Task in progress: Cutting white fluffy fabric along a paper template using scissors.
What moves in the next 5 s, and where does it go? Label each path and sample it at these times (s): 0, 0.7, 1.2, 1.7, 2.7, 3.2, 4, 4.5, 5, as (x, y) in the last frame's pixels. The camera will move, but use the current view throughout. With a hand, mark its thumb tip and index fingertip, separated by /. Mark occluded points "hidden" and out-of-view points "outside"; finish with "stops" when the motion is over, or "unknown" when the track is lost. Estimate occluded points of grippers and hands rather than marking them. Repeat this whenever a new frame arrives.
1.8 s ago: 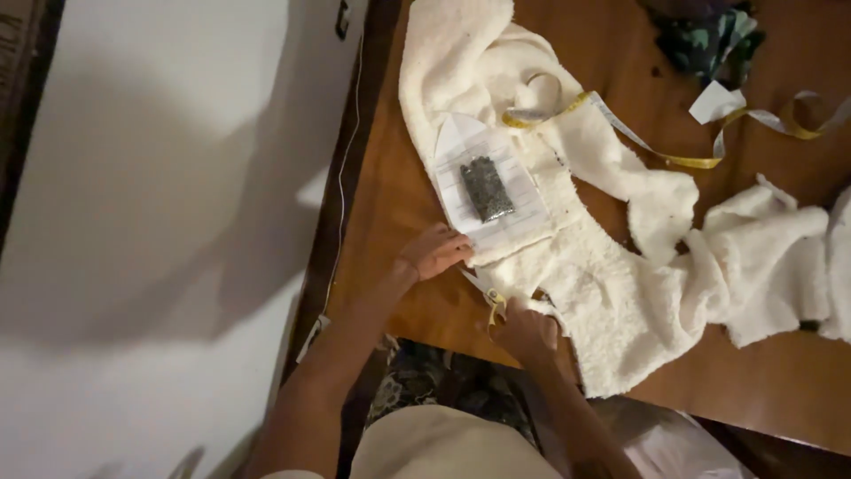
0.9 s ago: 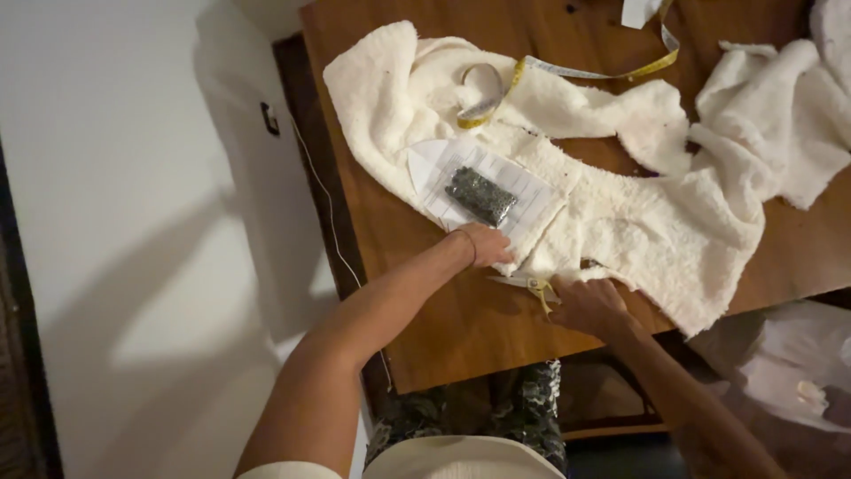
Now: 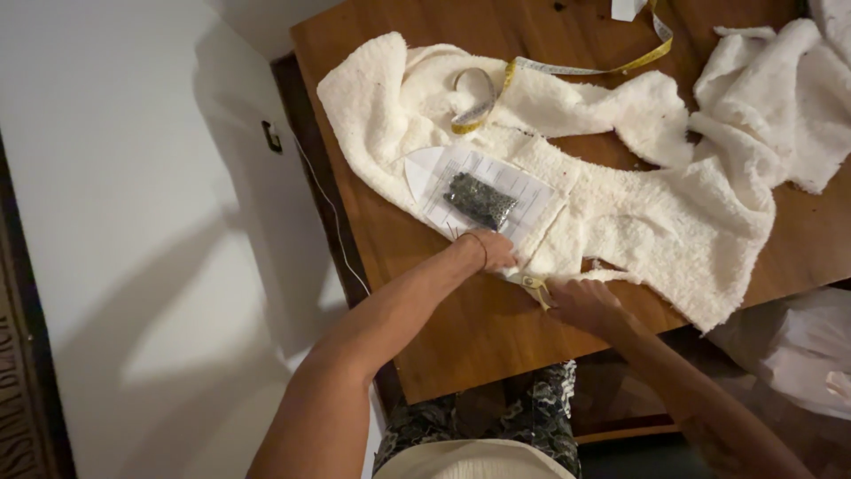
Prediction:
gold-handled scissors: (533, 285) (525, 282) (534, 286) (537, 292) (531, 288) (528, 288) (518, 285) (507, 282) (501, 278)
left hand: (505, 264)/(501, 265) (498, 262)/(505, 269) (495, 241)/(489, 245) (499, 242)/(516, 245) (494, 239)/(517, 246) (497, 237)/(516, 246) (499, 241)/(516, 248) stops
right hand: (549, 311)/(554, 291) (544, 308)/(548, 289) (548, 311)/(554, 291) (551, 316)/(563, 298) (536, 313)/(552, 290) (541, 314)/(547, 286) (525, 302)/(537, 282) (515, 299)/(533, 289) (509, 299)/(528, 293)

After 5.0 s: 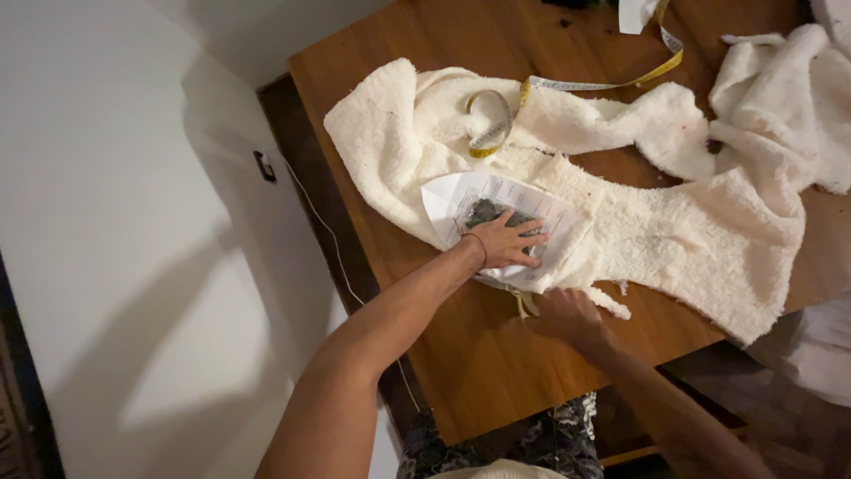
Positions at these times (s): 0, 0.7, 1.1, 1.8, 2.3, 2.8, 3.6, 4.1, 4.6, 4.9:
gold-handled scissors: (519, 295) (507, 291) (506, 289) (496, 285) (493, 283) (492, 281) (575, 360) (578, 338) (607, 294) (574, 294)
white fluffy fabric: (602, 212) (598, 211) (588, 208) (580, 208) (580, 210) (581, 207) (593, 199) stops
left hand: (517, 260)/(533, 263) (494, 237)/(530, 209) (467, 245)/(480, 189) (465, 252)/(476, 188) (468, 254)/(477, 188) (470, 254)/(476, 188) (475, 235)/(462, 199) (510, 305)/(502, 308) (523, 303)/(521, 307) (538, 301)/(531, 304)
right hand: (528, 316)/(548, 309) (501, 325)/(524, 305) (505, 319)/(524, 299) (509, 313)/(516, 290) (511, 305)/(516, 287) (500, 304)/(506, 289) (598, 386)/(600, 349) (605, 361)/(581, 318) (626, 328)/(615, 293) (587, 321)/(594, 299)

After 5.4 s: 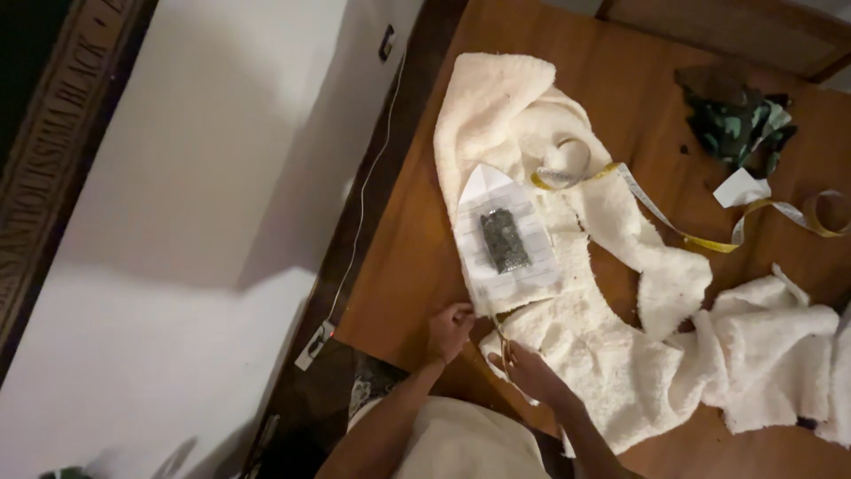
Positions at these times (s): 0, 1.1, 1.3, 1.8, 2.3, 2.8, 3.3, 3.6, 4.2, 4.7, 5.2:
gold-handled scissors: (500, 335) (458, 269) (455, 270) (458, 264) (453, 253) (447, 249) (448, 245) (449, 244) (449, 233) (450, 225) (456, 217)
white fluffy fabric: (573, 281) (544, 217) (539, 207) (537, 202) (535, 202) (541, 210) (544, 210) (547, 208) (556, 205) (563, 208) (569, 206)
left hand: (470, 314)/(469, 309) (456, 222)/(449, 219) (450, 219)/(443, 214) (445, 217)/(434, 208) (444, 216)/(430, 204) (444, 221)/(430, 206) stops
right hand: (492, 358)/(507, 360) (461, 278)/(451, 300) (459, 279)/(451, 301) (455, 276)/(455, 295) (448, 260)/(452, 282) (439, 258)/(438, 271) (440, 252)/(444, 273) (437, 250)/(443, 268) (440, 239)/(435, 257) (441, 232)/(434, 250) (450, 221)/(442, 247)

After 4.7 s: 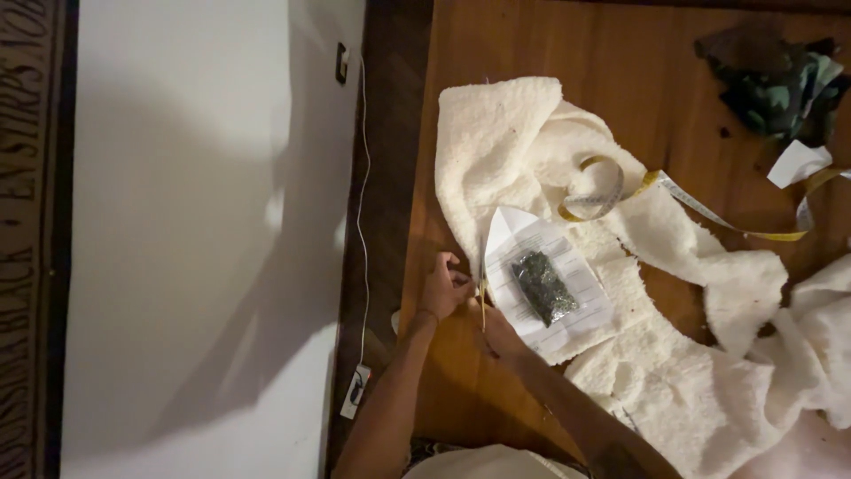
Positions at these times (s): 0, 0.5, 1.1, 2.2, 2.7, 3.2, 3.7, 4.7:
gold-handled scissors: (481, 289) (486, 279) (485, 279) (484, 277) (484, 277) (484, 267) (484, 264) (494, 247)
left hand: (474, 281)/(456, 261) (473, 284)/(456, 261) (479, 242)/(473, 251) (479, 243)/(471, 258) (480, 244)/(474, 257) (478, 247)/(474, 258) (478, 250)/(475, 257) (477, 255)/(474, 263)
right hand: (474, 300)/(470, 320) (480, 286)/(479, 316) (479, 287)/(480, 312) (475, 287)/(474, 309) (474, 283)/(469, 300) (476, 275)/(462, 286) (474, 271)/(465, 283) (487, 254)/(469, 279)

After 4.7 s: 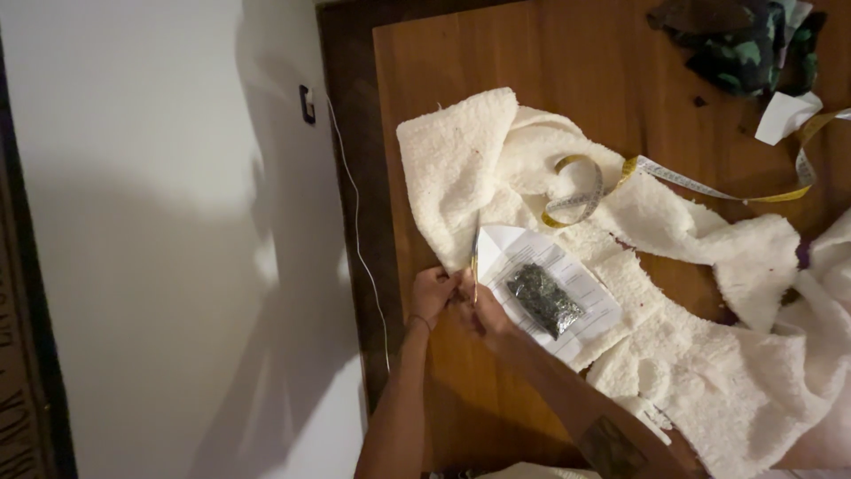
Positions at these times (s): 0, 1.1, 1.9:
gold-handled scissors: (475, 263) (478, 250) (506, 360)
left hand: (462, 272)/(462, 280) (449, 263)/(453, 268) (441, 192)/(438, 185)
right hand: (469, 272)/(457, 301) (471, 263)/(469, 289) (505, 392)/(504, 393)

